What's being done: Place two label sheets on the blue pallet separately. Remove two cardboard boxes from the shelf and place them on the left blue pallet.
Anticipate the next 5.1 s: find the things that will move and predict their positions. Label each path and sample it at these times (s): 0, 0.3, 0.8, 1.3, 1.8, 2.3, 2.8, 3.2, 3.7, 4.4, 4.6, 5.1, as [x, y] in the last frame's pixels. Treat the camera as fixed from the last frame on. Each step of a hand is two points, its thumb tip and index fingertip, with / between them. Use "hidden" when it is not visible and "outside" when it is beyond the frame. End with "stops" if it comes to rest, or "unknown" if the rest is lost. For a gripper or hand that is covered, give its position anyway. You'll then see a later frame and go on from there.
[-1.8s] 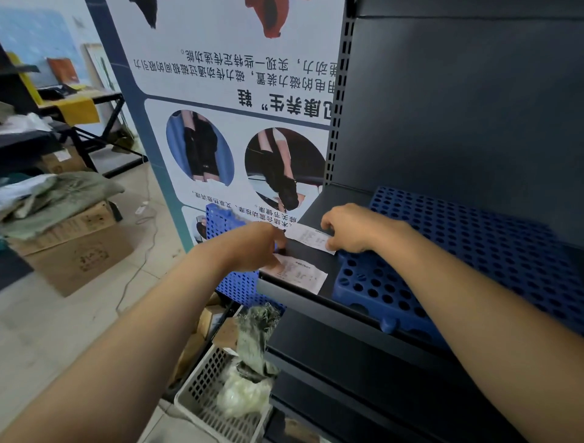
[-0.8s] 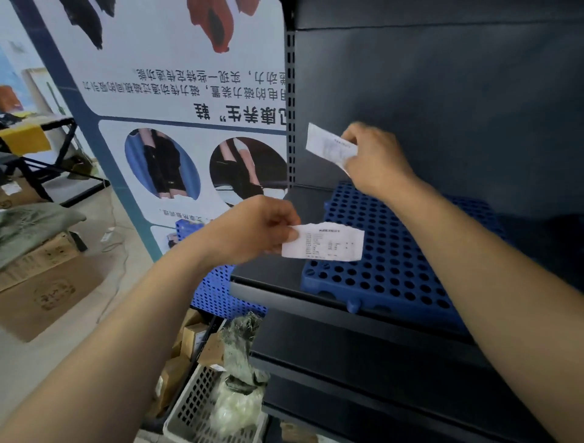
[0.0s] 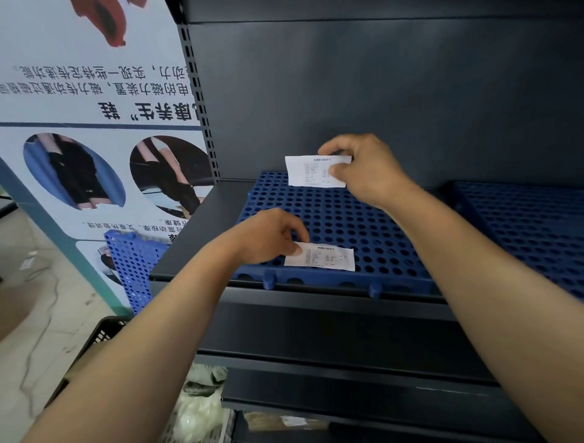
white paper label sheet: [317, 171] [323, 176] [522, 201] outside outside outside stops
left hand: [300, 248]/[312, 245] [302, 244]/[307, 234] [499, 213]/[500, 209] outside outside outside unknown
right hand: [333, 163]/[318, 149] [337, 168]/[323, 154] [527, 191]/[522, 179] outside outside outside unknown

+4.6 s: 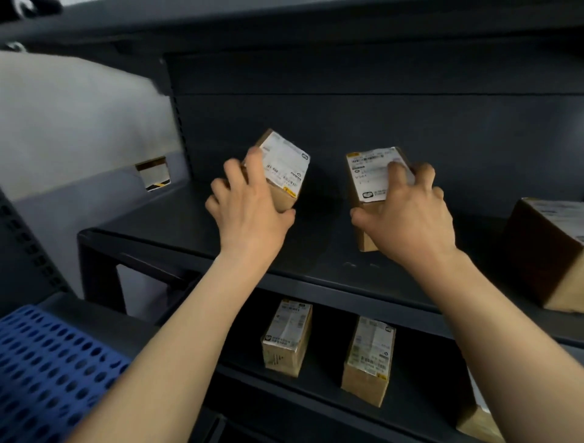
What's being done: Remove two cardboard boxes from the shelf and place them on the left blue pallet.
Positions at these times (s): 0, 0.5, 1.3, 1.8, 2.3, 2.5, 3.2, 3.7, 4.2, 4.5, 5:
small cardboard box: [274, 171] [124, 277] hidden hidden hidden hidden hidden hidden hidden hidden hidden
small cardboard box: [379, 195] [297, 242] hidden hidden hidden hidden hidden hidden hidden hidden hidden
left hand: [293, 210]/[255, 150] [165, 342]/[82, 231] unknown
right hand: [354, 209]/[395, 161] [256, 262]/[285, 188] unknown

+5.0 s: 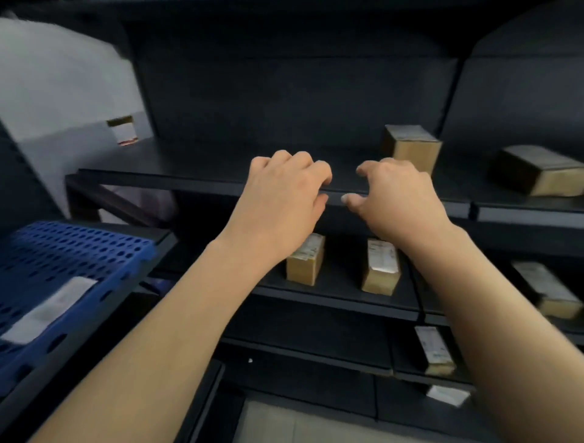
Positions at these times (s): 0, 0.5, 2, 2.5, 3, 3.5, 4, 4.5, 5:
small cardboard box: [412, 148] [412, 148] [407, 282] [363, 271] [349, 249] [340, 250] [298, 257] [76, 292] hidden
small cardboard box: [306, 258] [306, 258] [306, 258] [306, 258] [308, 247] [299, 243] [250, 273] hidden hidden
left hand: [326, 189]/[329, 172] [371, 157]/[373, 150] [358, 277]/[355, 268] [316, 274]/[309, 268] [318, 268]/[294, 248] [309, 268]/[286, 240] [265, 304]/[228, 256] unknown
right hand: [340, 190]/[358, 170] [387, 149]/[429, 127] [402, 296]/[430, 251] [353, 283]/[382, 247] [339, 260]/[365, 234] [329, 262]/[357, 234] [292, 280]/[311, 229] [57, 372]/[109, 225] unknown

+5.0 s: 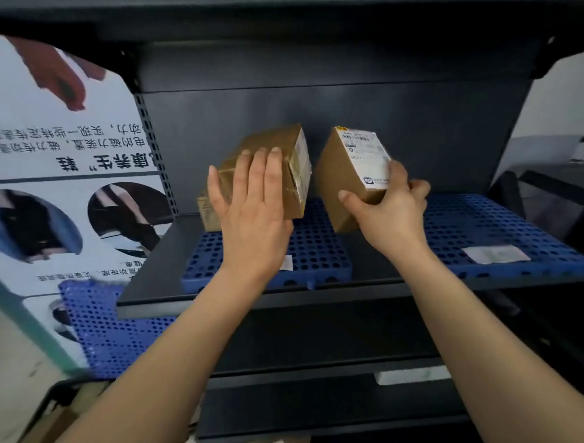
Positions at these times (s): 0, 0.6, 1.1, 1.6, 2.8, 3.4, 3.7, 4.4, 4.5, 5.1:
small cardboard box: [354, 177] [319, 192] [309, 196] stops
small cardboard box: [269, 172] [251, 161] [237, 161] [214, 163] [211, 167] stops
left hand: [284, 223]/[271, 150] [257, 202]/[248, 147] [243, 199]/[233, 145] [219, 193]/[215, 143] [253, 184]/[260, 158] [504, 275]/[528, 264] outside outside outside outside
right hand: [341, 191]/[388, 158] [323, 172]/[329, 187] [316, 177]/[322, 191] [319, 176]/[335, 183] [281, 179]/[288, 184] [551, 291]/[582, 288] outside outside outside outside

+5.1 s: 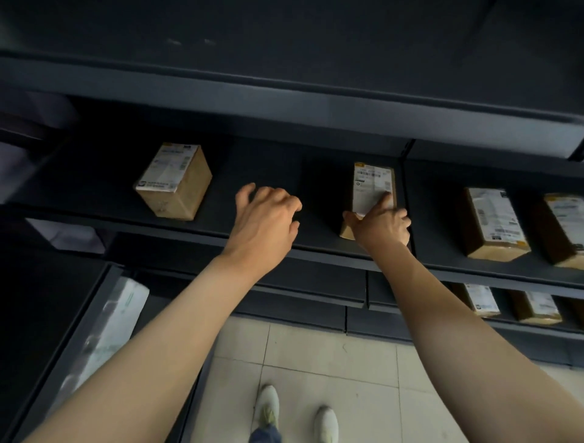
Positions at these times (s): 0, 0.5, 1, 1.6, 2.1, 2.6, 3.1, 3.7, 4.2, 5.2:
small cardboard box: [174, 180] [174, 180] [167, 169] [138, 208] hidden hidden hidden hidden hidden hidden
small cardboard box: [370, 196] [276, 171] [240, 161] [234, 189] [123, 233] hidden hidden hidden hidden hidden
left hand: [297, 217]/[298, 203] [198, 210]/[181, 189] [187, 196]/[144, 175] [164, 252]/[98, 195] unknown
right hand: [345, 212]/[387, 201] [257, 193]/[293, 155] [215, 183]/[251, 145] [214, 220]/[247, 171] [91, 352]/[137, 201] unknown

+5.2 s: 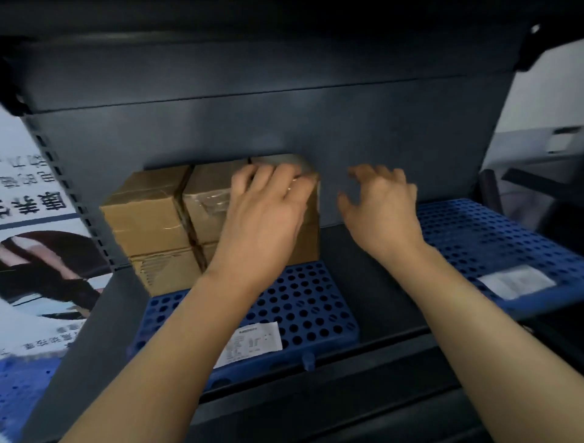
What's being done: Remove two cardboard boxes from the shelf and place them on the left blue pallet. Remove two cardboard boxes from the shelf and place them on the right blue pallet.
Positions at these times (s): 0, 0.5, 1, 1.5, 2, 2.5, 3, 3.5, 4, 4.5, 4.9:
flat cardboard box with label: hidden hidden hidden hidden hidden hidden hidden hidden outside [502, 227] [419, 202]
flat cardboard box with label: hidden hidden hidden hidden hidden hidden hidden hidden outside [582, 208] [480, 192]
left hand: [294, 207]/[302, 179] outside unknown
right hand: [341, 186]/[351, 167] outside unknown

